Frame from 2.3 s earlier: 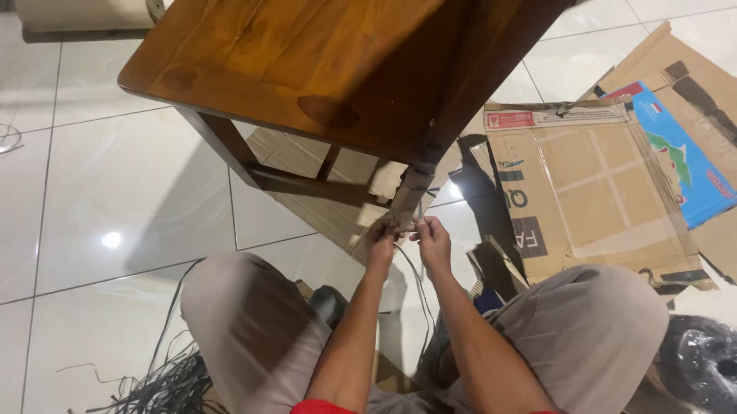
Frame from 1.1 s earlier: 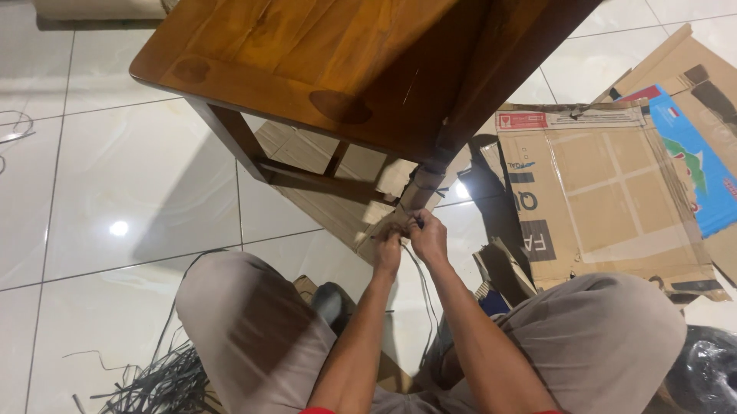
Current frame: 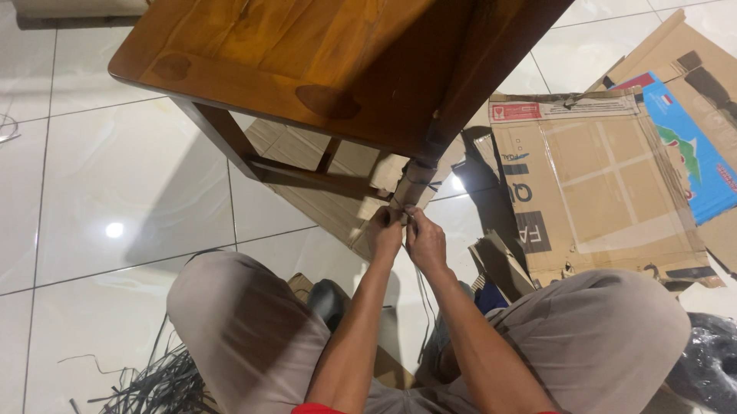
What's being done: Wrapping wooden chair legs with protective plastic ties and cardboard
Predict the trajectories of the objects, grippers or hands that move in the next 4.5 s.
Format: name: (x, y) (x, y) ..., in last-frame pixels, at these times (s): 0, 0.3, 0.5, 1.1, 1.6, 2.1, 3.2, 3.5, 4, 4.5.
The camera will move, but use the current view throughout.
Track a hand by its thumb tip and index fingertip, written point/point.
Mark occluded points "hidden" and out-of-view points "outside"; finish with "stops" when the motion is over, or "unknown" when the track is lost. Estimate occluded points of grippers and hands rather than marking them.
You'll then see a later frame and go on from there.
black plastic tie: (420, 282) (420, 278) (419, 278) (415, 276) (417, 276) (415, 269) (411, 271) (410, 263) (406, 262) (412, 274)
left hand: (394, 209)/(400, 216) (400, 209)/(403, 217) (385, 207)/(396, 211) (388, 196)/(400, 211) (398, 216)/(400, 219) (388, 198)/(390, 209) (370, 196)/(372, 211) (376, 191)/(385, 208) (382, 191)/(387, 206) (397, 210)/(396, 214)
right hand: (410, 224)/(405, 214) (409, 218)/(407, 215) (409, 213)/(407, 214) (407, 217)/(405, 219) (409, 216)/(405, 219) (419, 208)/(419, 204) (447, 190)/(444, 198) (429, 179)/(428, 178) (423, 177)/(421, 174) (430, 178)/(428, 181)

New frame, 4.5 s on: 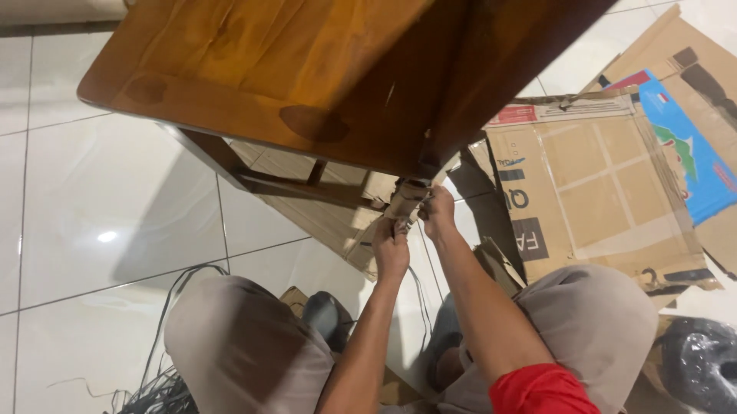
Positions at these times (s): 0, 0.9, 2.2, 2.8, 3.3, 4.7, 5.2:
right hand: (436, 186)/(433, 189) (432, 198)/(429, 206) (415, 215)/(417, 213) (414, 220)/(411, 215) (410, 223)/(404, 217) (415, 221)/(411, 222) (414, 220)/(413, 216)

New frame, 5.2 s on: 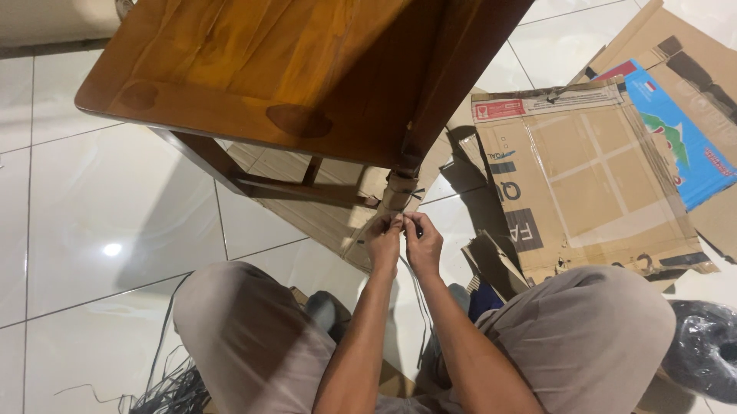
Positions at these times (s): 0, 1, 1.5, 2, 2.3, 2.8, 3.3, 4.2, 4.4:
black plastic tie: (413, 284) (413, 282) (412, 275) (413, 274) (413, 276) (408, 263) (402, 286) (421, 253) (433, 240)
left hand: (400, 219)/(402, 220) (396, 217)/(394, 217) (388, 211)/(388, 213) (390, 209)/(387, 211) (388, 207)/(384, 212) (380, 232)/(372, 230) (402, 263)/(405, 259) (385, 245)/(381, 239) (385, 233)/(365, 221)
right hand: (406, 219)/(405, 214) (405, 220)/(402, 215) (428, 206)/(429, 212) (435, 205)/(432, 206) (445, 202)/(441, 206) (408, 276)/(426, 275) (397, 285)/(399, 286) (424, 262)/(420, 264) (445, 259)/(442, 258)

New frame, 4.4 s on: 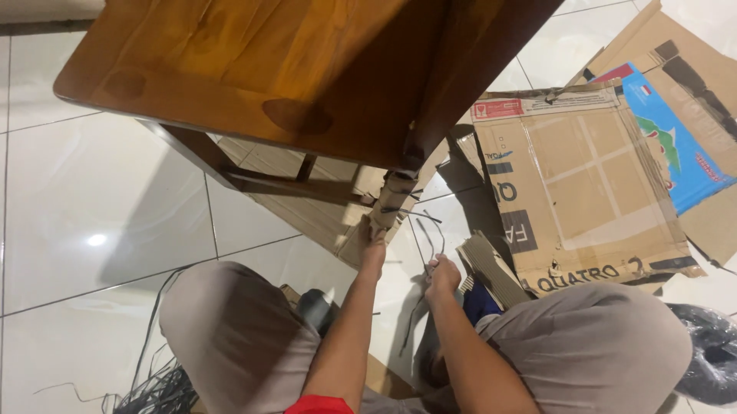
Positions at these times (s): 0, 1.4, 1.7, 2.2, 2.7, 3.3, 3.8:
black plastic tie: (430, 236) (380, 236) (385, 227) (386, 238) (385, 247) (386, 238) (390, 239)
left hand: (382, 228)/(362, 215) (356, 225)/(356, 229) (372, 233)/(371, 238) (384, 233)/(384, 238) (387, 241)/(384, 245) (383, 248)/(388, 249) (385, 251)/(391, 247)
right hand: (441, 255)/(438, 254) (403, 215)/(404, 219) (405, 229)/(401, 231) (393, 244)/(388, 245) (386, 256)/(383, 257) (388, 239)/(387, 235) (395, 239)/(392, 233)

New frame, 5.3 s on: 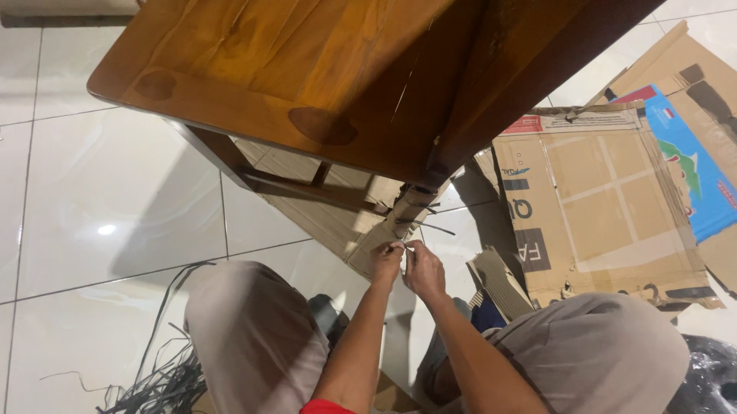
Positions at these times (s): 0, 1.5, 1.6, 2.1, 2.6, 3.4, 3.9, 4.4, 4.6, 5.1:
left hand: (399, 244)/(402, 249) (401, 242)/(408, 240) (402, 246)/(406, 240) (400, 243)/(401, 241) (391, 241)/(392, 241) (396, 243)/(394, 241) (402, 234)/(400, 232) (398, 238)/(399, 231) (404, 242)/(406, 235) (399, 243)/(409, 245)
right hand: (410, 253)/(407, 247) (408, 240)/(409, 247) (407, 242)/(407, 249) (407, 237)/(407, 246) (410, 238)/(408, 240) (423, 216)/(426, 223) (423, 222)/(419, 221) (420, 217)/(416, 216) (422, 225)/(422, 219) (422, 224)/(417, 214)

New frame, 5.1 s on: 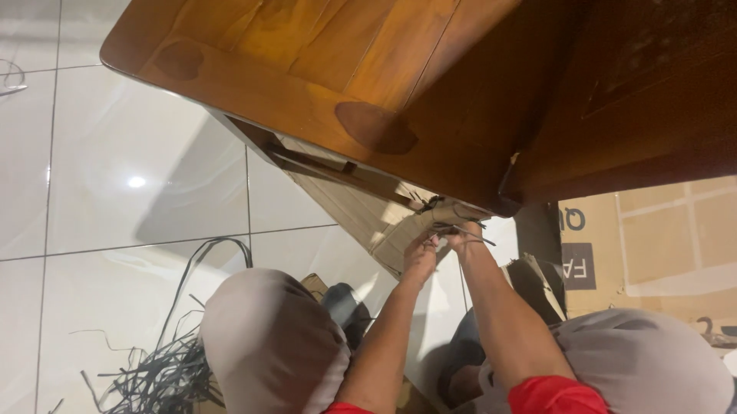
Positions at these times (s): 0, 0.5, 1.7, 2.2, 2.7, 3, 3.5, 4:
left hand: (428, 243)/(438, 245) (434, 242)/(439, 241) (428, 249)/(434, 248) (430, 254)/(434, 251) (423, 254)/(430, 251) (422, 247)/(428, 244) (422, 237)/(428, 241) (427, 236)/(425, 235)
right hand: (452, 220)/(448, 209) (449, 238)/(440, 238) (436, 241)/(434, 238) stops

